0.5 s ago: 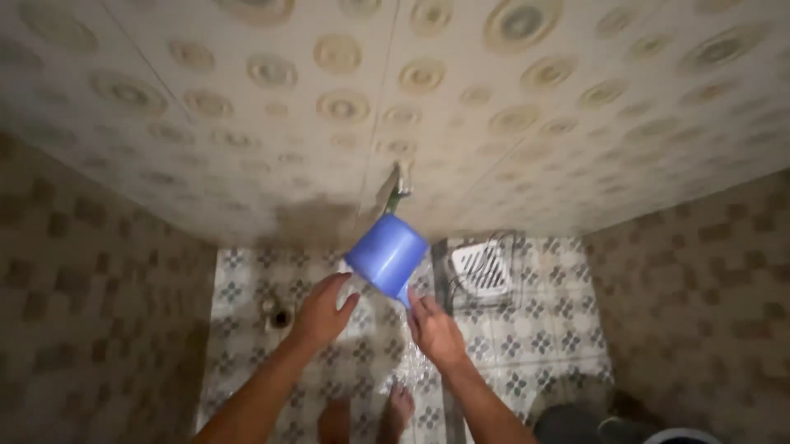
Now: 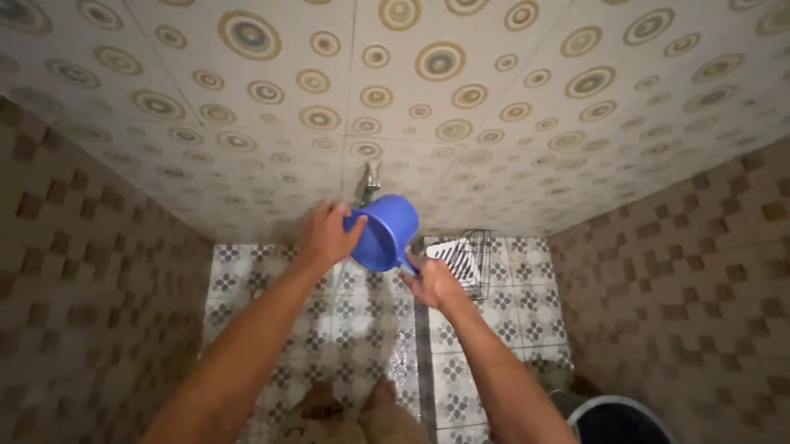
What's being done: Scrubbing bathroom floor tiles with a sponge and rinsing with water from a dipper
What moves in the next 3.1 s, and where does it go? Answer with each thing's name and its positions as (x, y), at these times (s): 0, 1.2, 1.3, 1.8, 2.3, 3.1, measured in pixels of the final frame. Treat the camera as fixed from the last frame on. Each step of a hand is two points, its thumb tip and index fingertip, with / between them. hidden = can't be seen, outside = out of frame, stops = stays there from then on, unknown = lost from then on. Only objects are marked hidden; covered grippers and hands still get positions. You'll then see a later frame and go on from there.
blue plastic water dipper: (384, 233) (399, 253) (398, 260) (406, 245) (415, 216) (463, 297)
left hand: (362, 220)/(347, 217) (382, 190)/(385, 208) (383, 192)/(383, 214) (379, 197)/(374, 208) (379, 191)/(376, 213) (402, 304)/(393, 279)
right hand: (400, 275)/(404, 257) (411, 279)/(409, 288) (410, 281)/(408, 290) (411, 272)/(411, 283) (426, 248)/(426, 257) (456, 340)/(464, 336)

